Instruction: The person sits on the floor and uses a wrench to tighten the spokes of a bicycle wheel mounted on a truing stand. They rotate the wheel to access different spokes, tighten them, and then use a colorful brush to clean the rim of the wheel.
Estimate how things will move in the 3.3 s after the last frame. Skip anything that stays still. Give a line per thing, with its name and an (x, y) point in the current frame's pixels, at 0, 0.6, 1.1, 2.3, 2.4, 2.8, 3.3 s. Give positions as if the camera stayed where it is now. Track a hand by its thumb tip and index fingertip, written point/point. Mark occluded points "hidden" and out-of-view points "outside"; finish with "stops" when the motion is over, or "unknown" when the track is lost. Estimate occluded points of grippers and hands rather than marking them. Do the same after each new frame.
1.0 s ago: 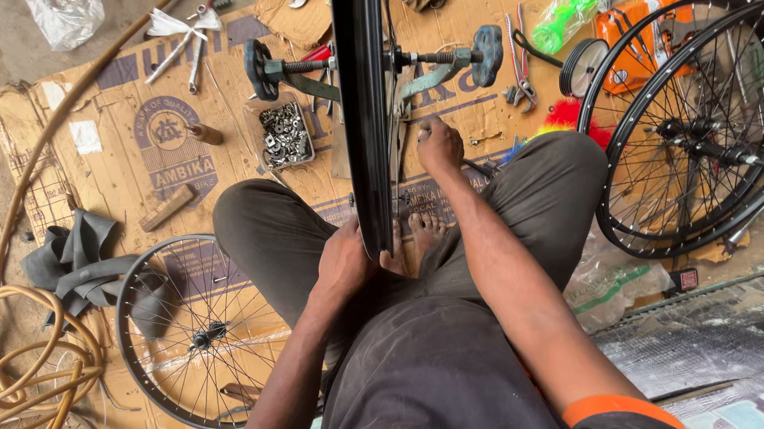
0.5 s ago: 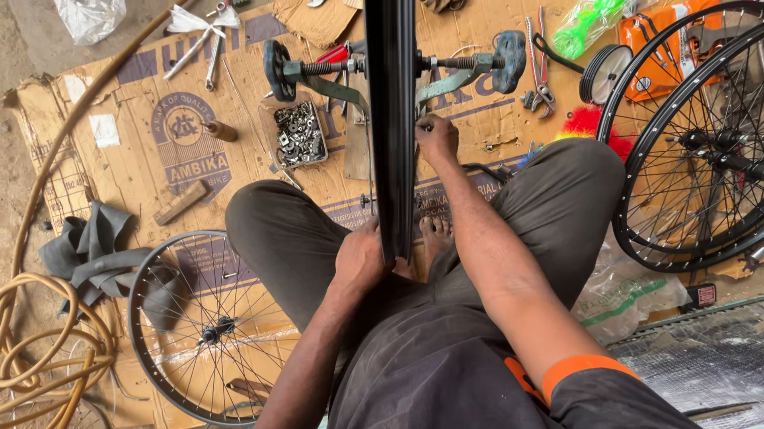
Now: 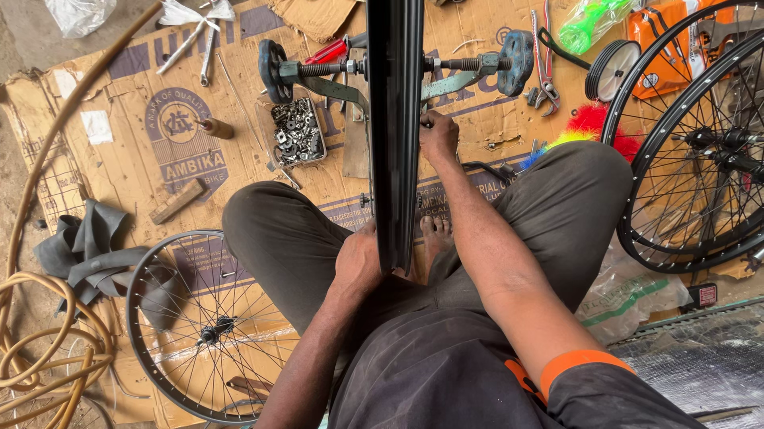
left hand: (392, 245)/(388, 228) (391, 244)/(386, 225) (388, 241)/(382, 212) (386, 240)/(382, 218) (386, 241)/(382, 221) (387, 241)/(382, 226) (385, 276)/(382, 263)

